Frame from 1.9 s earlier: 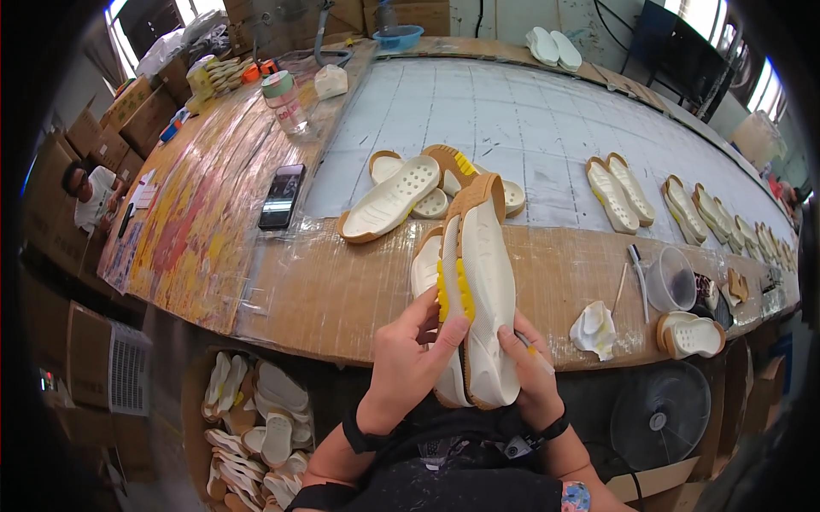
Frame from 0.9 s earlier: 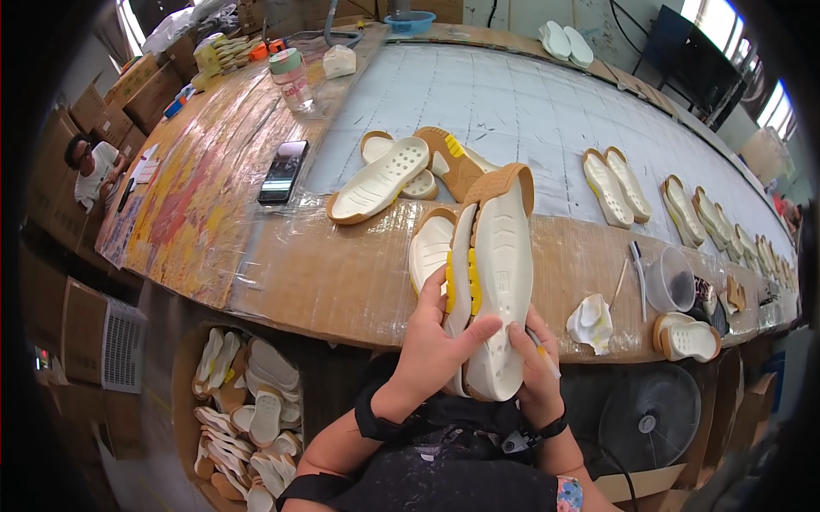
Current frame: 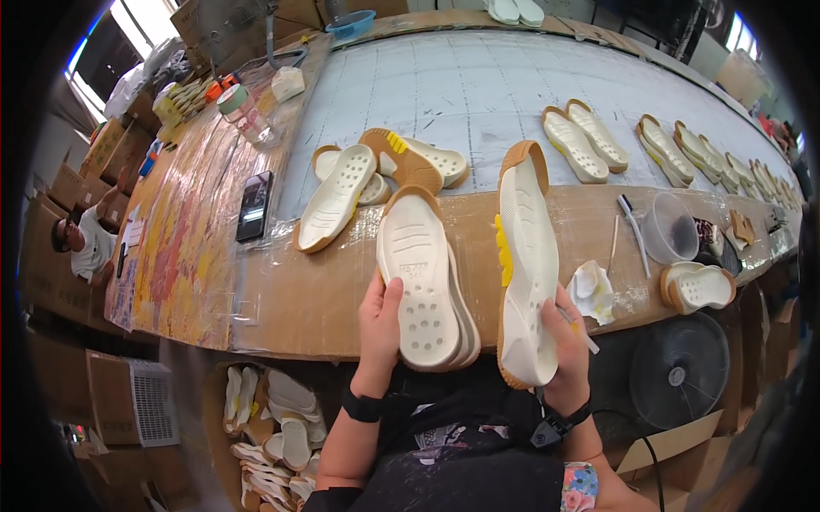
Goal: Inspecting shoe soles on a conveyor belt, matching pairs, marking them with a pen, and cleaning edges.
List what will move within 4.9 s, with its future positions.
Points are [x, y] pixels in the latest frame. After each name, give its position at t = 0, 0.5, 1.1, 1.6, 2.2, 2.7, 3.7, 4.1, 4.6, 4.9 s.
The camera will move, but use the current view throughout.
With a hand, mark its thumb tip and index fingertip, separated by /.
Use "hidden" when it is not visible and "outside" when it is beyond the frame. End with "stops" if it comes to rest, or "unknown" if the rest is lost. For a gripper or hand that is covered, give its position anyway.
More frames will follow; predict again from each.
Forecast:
white shoe sole with tan and yellow trim: [527, 266] [525, 299] [537, 315] [529, 306] [530, 308] [528, 314] [530, 310] [520, 292] [511, 277] hidden
white shoe sole with tan and yellow trim: [418, 275] [455, 276] stops
thin white and yellow marking pen: [578, 330] [564, 346] [569, 344] [553, 344] [554, 343] [562, 339] [608, 425] [610, 410] [596, 350] hidden
left hand: [396, 279]/[399, 258] [512, 370]/[495, 307] [507, 373]/[504, 326] [488, 341]/[488, 326] [493, 340]/[491, 325] [495, 342]/[497, 327] [498, 371]/[497, 319] [484, 359]/[484, 315] [472, 325]/[473, 295] [384, 318]/[387, 292]
right hand: [546, 301]/[533, 272] [537, 340]/[552, 265] [524, 349]/[564, 262] [504, 345]/[566, 265] [505, 344]/[570, 269] [516, 344]/[554, 268] [569, 417]/[565, 357] [543, 386]/[546, 357] [580, 337]/[573, 308] [794, 346]/[793, 319]

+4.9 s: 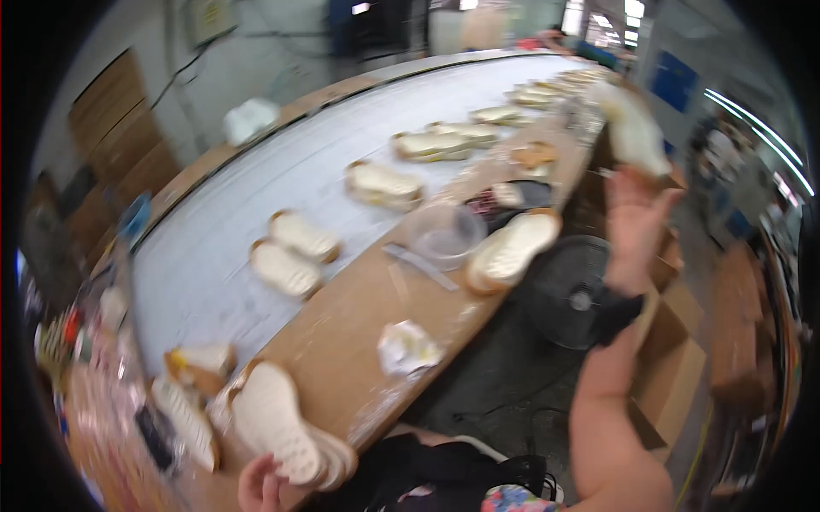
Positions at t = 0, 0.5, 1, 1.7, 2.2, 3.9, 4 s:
white shoe sole with tan and yellow trim: [186, 422] [191, 437] [183, 434] outside outside [232, 484] [233, 484]
white shoe sole with tan and yellow trim: [195, 374] [195, 374] [174, 375] outside [156, 502] [239, 475] [240, 475]
thin white and yellow marking pen: hidden hidden hidden [228, 414] [269, 479] [347, 450] [347, 450]
left hand: [275, 474]/[265, 453] [208, 453]/[199, 449] [201, 448]/[202, 442] [208, 501]/[236, 482] outside/[190, 475] [273, 496]/[234, 459] [273, 496]/[235, 459]
right hand: [666, 198]/[645, 181] [255, 345]/[248, 340] [198, 363]/[196, 344] [265, 438]/[233, 453] [245, 505]/[225, 467] [308, 451]/[290, 415] [309, 451]/[290, 415]

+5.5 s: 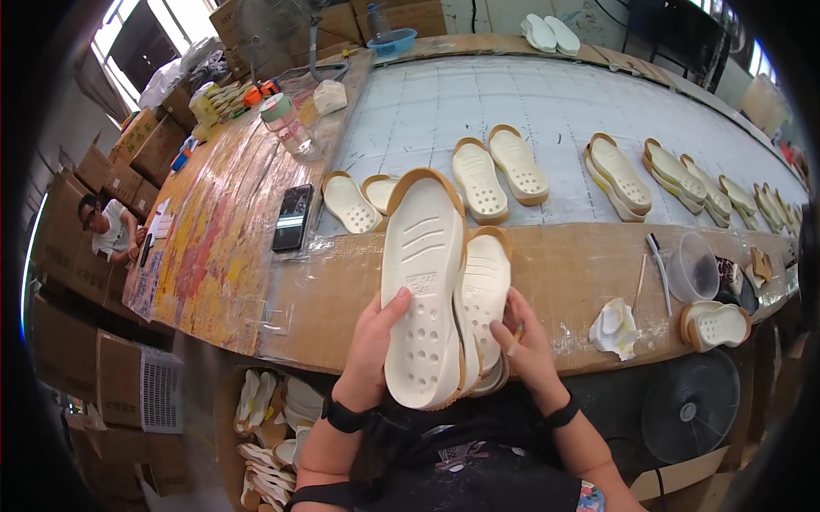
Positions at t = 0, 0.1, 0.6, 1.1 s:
white shoe sole with tan and yellow trim: [484, 297] [480, 297] [488, 322] [420, 343]
white shoe sole with tan and yellow trim: [493, 378] [493, 378] [469, 357] [447, 338]
white shoe sole with tan and yellow trim: [422, 288] [409, 293] [432, 307] [372, 360]
white shoe sole with tan and yellow trim: [463, 320] [453, 319] [474, 329] [399, 352]
thin white and yellow marking pen: [515, 339] [515, 333] [513, 345] [472, 366]
left hand: [404, 293]/[418, 282] [394, 301]/[409, 289] [419, 309]/[431, 298] [369, 374]/[395, 363]
right hand: [497, 327]/[509, 288] [497, 324]/[504, 284] [490, 328]/[499, 302] [442, 363]/[448, 325]

